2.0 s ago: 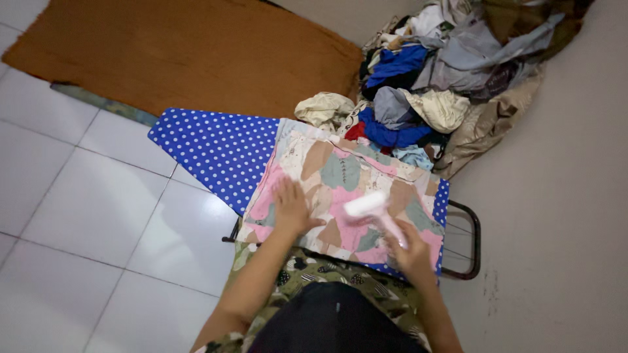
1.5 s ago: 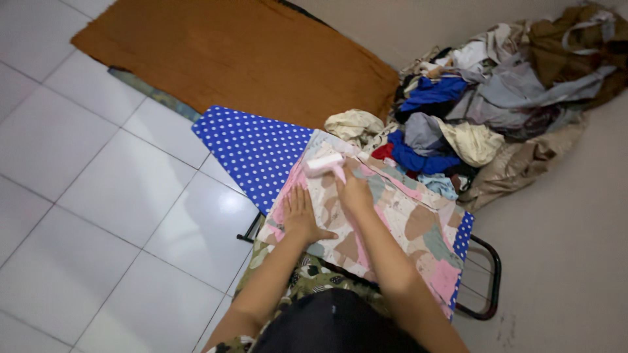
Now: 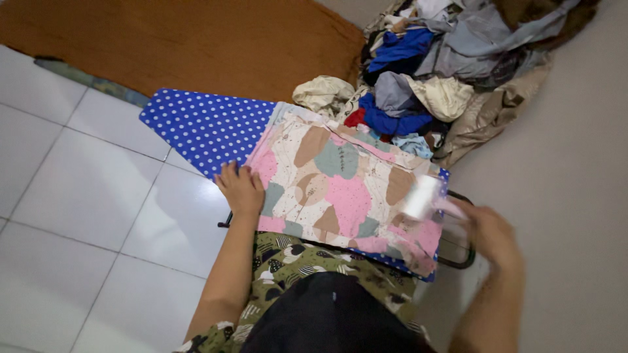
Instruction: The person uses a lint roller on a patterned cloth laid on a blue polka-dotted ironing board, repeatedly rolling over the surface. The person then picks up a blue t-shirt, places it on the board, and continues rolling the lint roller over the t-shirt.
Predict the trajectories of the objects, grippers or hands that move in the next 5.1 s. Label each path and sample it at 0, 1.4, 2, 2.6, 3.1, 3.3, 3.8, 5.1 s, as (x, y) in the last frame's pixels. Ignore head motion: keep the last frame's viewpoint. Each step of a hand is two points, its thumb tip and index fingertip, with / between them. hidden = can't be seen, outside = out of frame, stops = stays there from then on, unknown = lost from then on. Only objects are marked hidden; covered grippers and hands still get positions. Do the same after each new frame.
pink lint roller: (428, 200) (285, 181) (434, 229) (288, 182) (443, 218) (376, 185) (324, 199) (394, 194)
left hand: (255, 174)/(247, 169) (248, 176)/(245, 173) (248, 175)/(246, 173) (246, 174)/(244, 171) (247, 174)/(245, 173) (246, 175)/(243, 173) (243, 176)/(240, 174) (275, 177)/(266, 155)
right hand: (461, 221)/(456, 199) (309, 189)/(298, 177) (448, 229)/(444, 219) (308, 188)/(303, 174) (445, 214)/(453, 207) (405, 204)/(394, 178) (348, 201)/(339, 197) (421, 202)/(407, 186)

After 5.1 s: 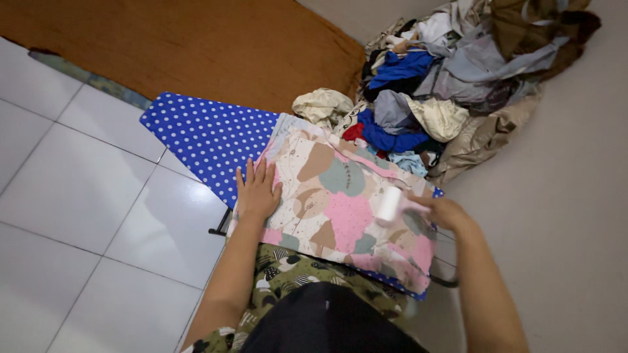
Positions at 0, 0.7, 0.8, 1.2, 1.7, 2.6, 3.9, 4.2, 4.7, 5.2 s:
pink lint roller: (395, 205) (304, 172) (305, 172) (426, 222) (322, 185) (378, 197) (294, 197) (329, 208) (408, 202) (326, 168)
left hand: (279, 184)/(271, 162) (266, 182)/(265, 163) (266, 182)/(264, 163) (269, 181)/(266, 163) (255, 176)/(250, 168) (263, 178)/(253, 173) (253, 178)/(245, 166) (275, 184)/(259, 160) (280, 185)/(271, 163) (279, 185)/(272, 161)
right hand: (422, 215)/(409, 198) (329, 182)/(318, 164) (325, 182)/(319, 165) (446, 228)/(436, 215) (345, 198)/(336, 176) (404, 214)/(391, 192) (317, 209)/(309, 189) (359, 218)/(345, 200) (437, 218)/(430, 200) (350, 183)/(344, 163)

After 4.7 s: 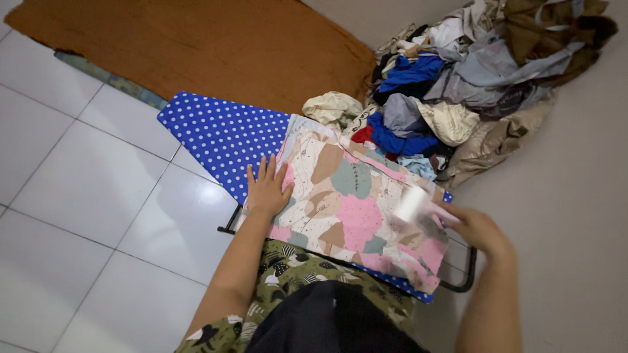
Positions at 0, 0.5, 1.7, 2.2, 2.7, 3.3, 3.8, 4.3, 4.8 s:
pink lint roller: (418, 206) (337, 169) (363, 202) (413, 203) (356, 199) (472, 209) (446, 191) (555, 223) (465, 248)
pink, beige and green patterned cloth: (353, 201) (357, 200) (355, 198) (356, 196) (358, 197) (363, 202) (361, 207) (401, 145) (351, 204)
left hand: (292, 184)/(284, 162) (291, 183)/(285, 161) (276, 175)/(272, 172) (276, 174)/(273, 173) (274, 175)/(271, 174) (284, 172)/(278, 165) (301, 158)/(302, 161) (289, 121)/(296, 108) (272, 178)/(270, 170)
right hand: (447, 223)/(441, 204) (361, 185)/(355, 165) (397, 210)/(383, 200) (433, 221)/(429, 200) (382, 199)/(372, 195) (467, 236)/(477, 238) (439, 214)/(449, 213) (500, 225)/(517, 221) (442, 266)/(443, 267)

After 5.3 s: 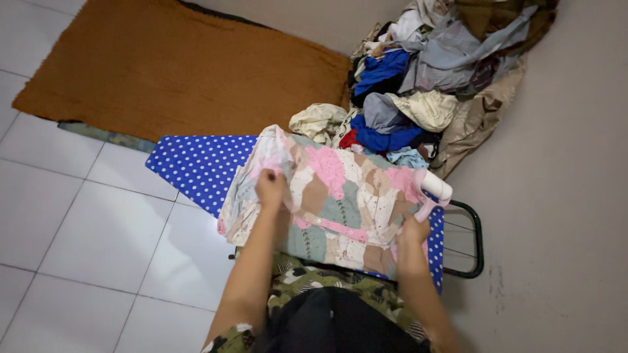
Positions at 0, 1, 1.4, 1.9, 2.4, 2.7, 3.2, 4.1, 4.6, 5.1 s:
pink lint roller: (432, 192) (296, 179) (399, 202) (343, 165) (342, 170) (434, 190) (434, 177) (468, 207) (390, 179) (392, 173)
pink, beige and green patterned cloth: (329, 204) (322, 203) (324, 201) (320, 204) (323, 203) (328, 202) (336, 203) (348, 178) (333, 201) (330, 199)
left hand: (280, 173)/(276, 174) (278, 199)/(270, 180) (279, 198)/(268, 178) (275, 199)/(263, 180) (273, 199)/(265, 182) (276, 197)/(267, 181) (272, 188)/(250, 170) (250, 181)/(252, 172) (277, 196)/(272, 175) (265, 197)/(245, 182)
right hand: (404, 207)/(414, 202) (308, 186)/(313, 174) (415, 208)/(419, 199) (364, 177)/(362, 158) (355, 164)/(352, 166) (455, 191)/(458, 185) (427, 198)/(435, 197) (455, 228)/(461, 229) (403, 206)/(411, 198) (392, 198)/(407, 185)

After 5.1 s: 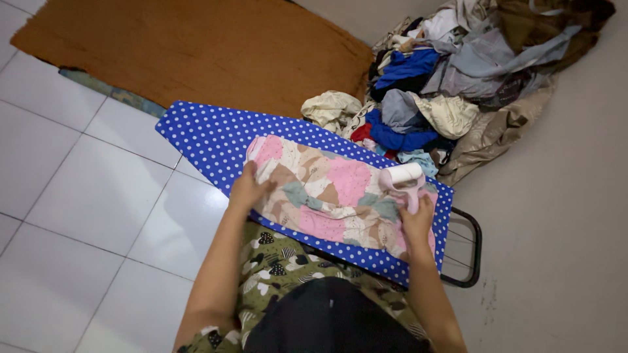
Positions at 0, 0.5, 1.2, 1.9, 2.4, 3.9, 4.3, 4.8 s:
pink lint roller: (404, 180) (421, 182) (406, 184) (334, 182) (357, 207) (453, 244) (328, 194) (346, 210)
left hand: (273, 184)/(255, 165) (254, 173)/(250, 174) (260, 174)/(252, 169) (254, 171)/(251, 169) (246, 170)/(245, 169) (256, 173)/(254, 172) (253, 174)/(252, 174) (251, 176)/(251, 175)
right hand: (400, 205)/(418, 195) (409, 206)/(419, 201) (400, 204)/(411, 205) (359, 192)/(357, 192) (367, 214)/(373, 206) (466, 245)/(466, 241) (358, 200)/(352, 193) (369, 218)/(361, 207)

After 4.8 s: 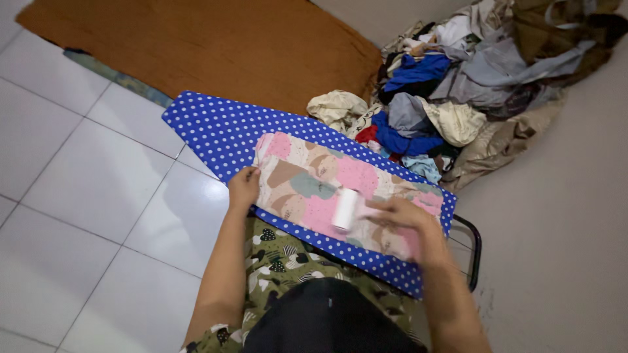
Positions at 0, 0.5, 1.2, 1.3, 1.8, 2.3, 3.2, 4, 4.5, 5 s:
pink lint roller: (351, 210) (432, 221) (386, 215) (417, 229) (483, 239) (492, 229) (440, 195) (458, 236) (302, 184) (459, 224)
pink, beige and green patterned cloth: (346, 194) (349, 197) (354, 195) (357, 197) (363, 203) (376, 209) (350, 185) (341, 207) stops
left hand: (257, 170)/(257, 170) (259, 170)/(258, 170) (262, 168)/(259, 167) (263, 167)/(262, 167) (292, 191)/(262, 166) (296, 184)/(288, 169) (305, 182)/(279, 162) (276, 171)/(268, 155) (273, 170)/(268, 172) (269, 167)/(265, 172)
right hand: (374, 219)/(366, 207) (451, 237)/(458, 221) (409, 221)/(405, 212) (439, 237)/(436, 227) (468, 264)/(472, 264) (459, 250)/(471, 246) (421, 217)/(446, 210) (440, 263)/(450, 264) (318, 186)/(319, 183) (465, 216)/(473, 207)

